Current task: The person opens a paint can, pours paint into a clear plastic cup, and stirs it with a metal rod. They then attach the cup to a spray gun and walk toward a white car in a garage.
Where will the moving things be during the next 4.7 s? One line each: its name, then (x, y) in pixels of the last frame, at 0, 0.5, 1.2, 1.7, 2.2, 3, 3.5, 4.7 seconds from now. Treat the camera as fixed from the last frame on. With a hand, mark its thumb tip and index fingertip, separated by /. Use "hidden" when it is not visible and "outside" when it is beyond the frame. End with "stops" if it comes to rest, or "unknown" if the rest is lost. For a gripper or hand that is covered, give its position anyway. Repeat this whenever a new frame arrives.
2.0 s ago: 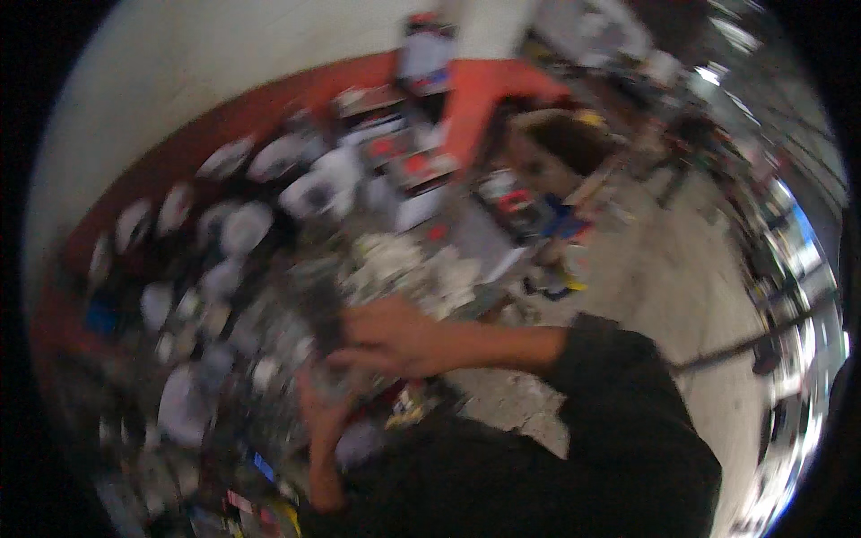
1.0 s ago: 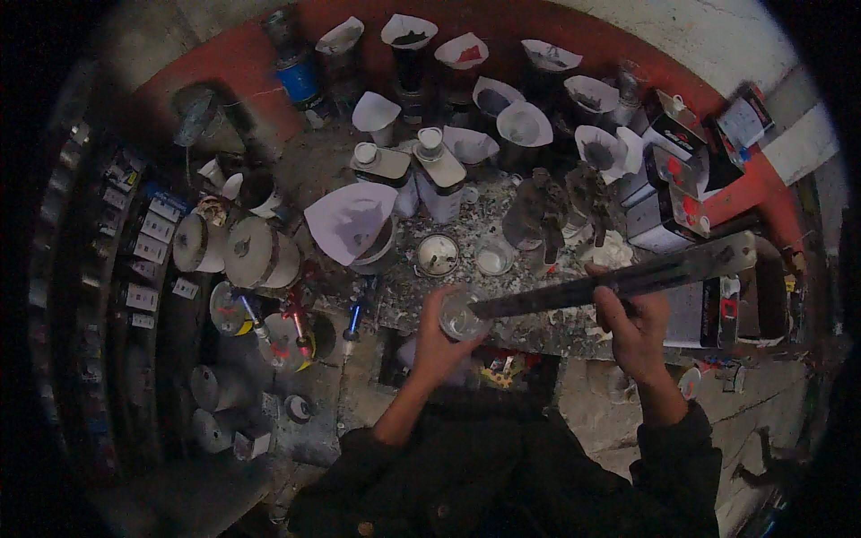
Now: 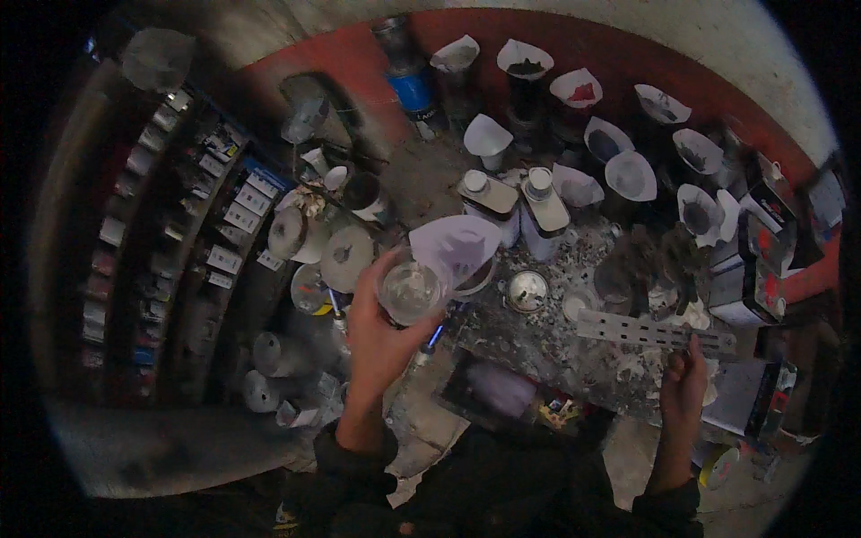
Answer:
clear plastic cup: (412, 289) (416, 264) (430, 254) (448, 249) (448, 248) (495, 358) (517, 367) (508, 367)
flat metal mixing stick: (655, 334) (669, 329) (670, 327) (670, 331) (671, 331) (681, 320) (627, 294) (730, 373)
left hand: (439, 314)/(400, 255) (421, 290)/(402, 231) (407, 271)/(432, 219) (423, 253)/(468, 217) (424, 250)/(466, 214) (501, 383)/(485, 330) (526, 386)/(516, 343) (517, 383)/(512, 341)
right hand: (698, 338)/(690, 343) (708, 335)/(701, 345) (713, 333)/(706, 347) (709, 336)/(700, 342) (709, 339)/(701, 347) (698, 322)/(688, 349) (615, 300)/(622, 309) (691, 374)/(690, 378)

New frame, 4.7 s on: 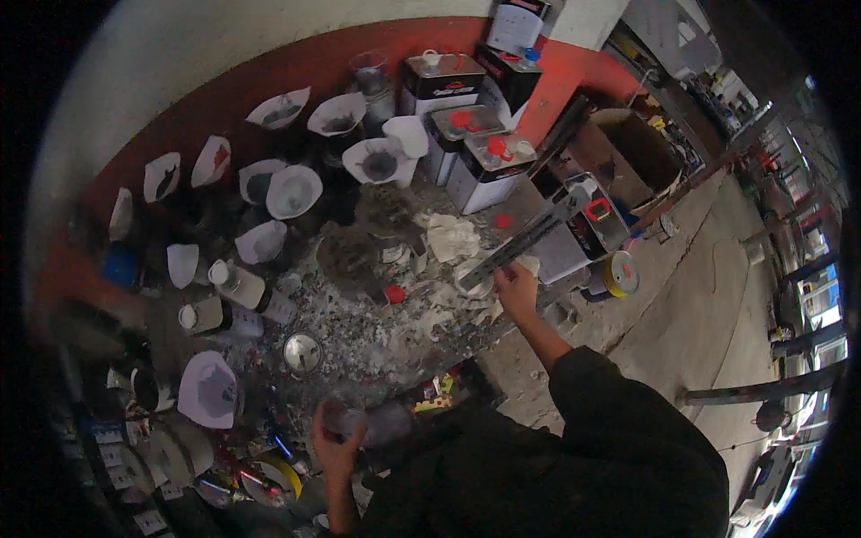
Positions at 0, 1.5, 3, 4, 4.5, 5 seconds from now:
clear plastic cup: (344, 421) (446, 301) hidden hidden hidden hidden
flat metal mixing stick: (522, 242) (541, 227) stops
pale purple paper cone strainer: (209, 390) (209, 390) (209, 390) (245, 363) (495, 262) (457, 278)
round grey lid: (71, 374) (71, 374) (71, 374) (71, 378) (67, 364) (130, 393)
left hand: (362, 425)/(327, 401) (452, 320)/(426, 286) (323, 466)/(303, 458) (93, 411)/(70, 404) (72, 369)/(56, 358) unknown
right hand: (494, 273)/(497, 276) (530, 317)/(521, 308) (459, 214)/(459, 198) (297, 384)/(295, 378) (513, 298)/(520, 295) (487, 321)/(498, 300)

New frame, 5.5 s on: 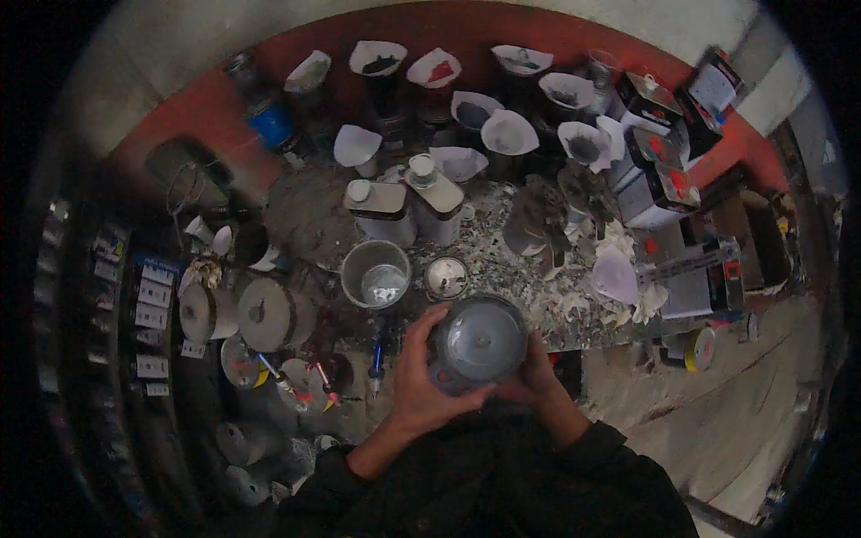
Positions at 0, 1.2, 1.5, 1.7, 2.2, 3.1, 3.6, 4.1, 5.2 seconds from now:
blue spray gun with grey cup: (378, 316) (378, 316) (378, 316) (390, 309) (401, 306) (358, 312) (376, 371) (435, 402) outside
round grey lid: (482, 338) (537, 314) (462, 268) (379, 276) (379, 274) (377, 268) (392, 344) (514, 387) outside
crumpled white rag: (651, 301) (651, 301) (651, 301) (651, 301) (651, 301) (651, 301) (651, 301) (664, 316) outside
left hand: (488, 387)/(446, 308) (407, 398)/(365, 360) (405, 373)/(373, 345) (406, 348)/(383, 328) (406, 336)/(394, 321) (371, 329)/(364, 320) (386, 390)/(378, 385) (453, 414)/(444, 420) outside
right hand: (535, 331)/(472, 320) (533, 330)/(551, 281) (475, 312)/(463, 234) (418, 299)/(354, 251) (419, 279)/(354, 279) (431, 336)/(450, 283) (632, 312)/(642, 289) (644, 337)/(650, 333) outside

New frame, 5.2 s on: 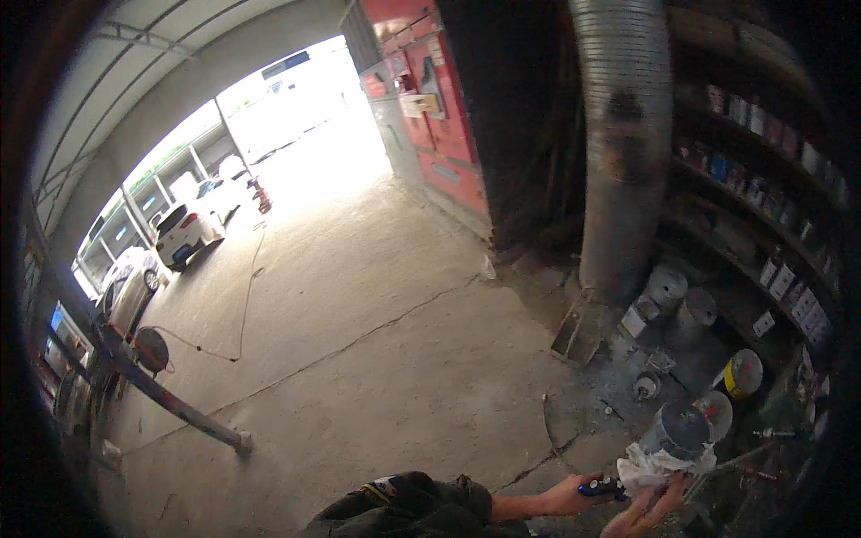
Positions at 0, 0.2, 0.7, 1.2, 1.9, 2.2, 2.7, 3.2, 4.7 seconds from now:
blue spray gun with grey cup: (638, 473) (623, 477) (622, 476) outside outside (509, 528) (383, 370) (391, 277) (337, 186)
round grey lid: (683, 425) (662, 427) (637, 447) (610, 533) outside outside (357, 316) (355, 223) (321, 160)
crumpled white rag: (659, 467) (634, 467) (640, 480) (644, 491) hidden hidden hidden hidden hidden
left hand: (606, 502)/(607, 488) (587, 503)/(590, 488) (577, 513)/(579, 499) outside/(535, 537) outside (486, 529)/(482, 518) (370, 412)/(377, 383) (331, 348)/(327, 346) (317, 274)/(320, 284)
right hand: (630, 484)/(688, 475) (594, 466)/(655, 447) (523, 456)/(553, 421) (616, 514)/(604, 493) unknown

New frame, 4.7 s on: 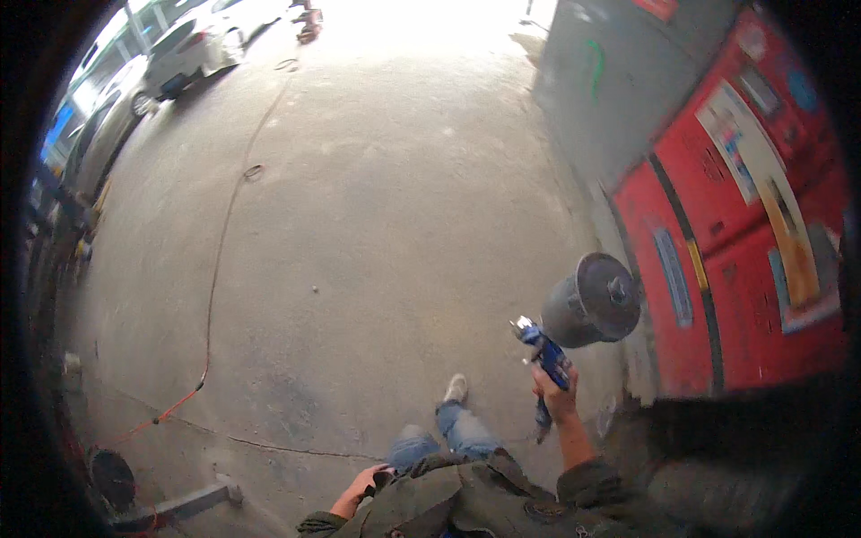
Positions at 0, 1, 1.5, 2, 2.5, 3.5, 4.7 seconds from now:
blue spray gun with grey cup: (552, 339) (429, 110) (404, 39) (409, 18) outside outside outside
round grey lid: (608, 296) (443, 90) (402, 31) (407, 14) outside outside outside
left hand: (389, 469)/(388, 467) (325, 177)/(322, 174) (338, 117)/(333, 123) (345, 67)/(341, 70) (358, 37)/(357, 39) (366, 8)/(368, 12) outside
right hand: (534, 370)/(538, 375) (424, 125)/(427, 127) (400, 43)/(404, 42) (404, 21)/(406, 19) outside outside outside

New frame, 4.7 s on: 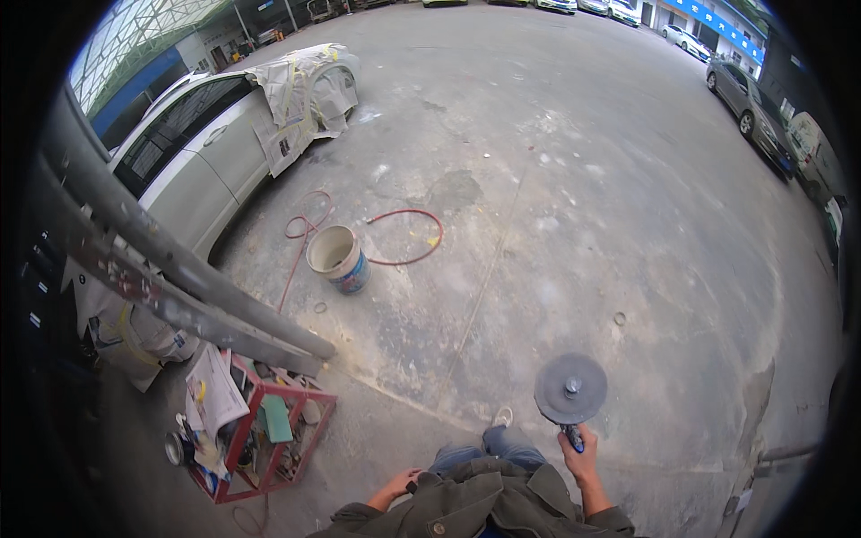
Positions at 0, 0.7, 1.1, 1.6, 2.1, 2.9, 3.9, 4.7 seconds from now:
blue spray gun with grey cup: (572, 426) (479, 174) (458, 131) (461, 144) (474, 183) (475, 97) (533, 62) (557, 54)
round grey lid: (570, 389) (473, 154) (452, 122) (466, 131) (480, 170) (469, 99) (534, 58) (554, 51)
red air hose: (315, 229) (315, 229) (315, 229) (315, 229) (308, 226) (325, 165) (471, 104) (488, 90)
left hand: (419, 475)/(421, 469) (384, 286)/(388, 297) (379, 234)/(380, 240) (383, 226)/(384, 234) (382, 237)/(384, 238) (388, 173)/(384, 174) (461, 88)/(458, 91) (490, 73)/(490, 76)
right hand: (561, 436)/(566, 432) (472, 180)/(474, 178) (454, 135)/(456, 135) (458, 149)/(460, 148) (469, 187)/(475, 186) (472, 99)/(474, 98) (530, 62)/(536, 62) (555, 53)/(558, 54)

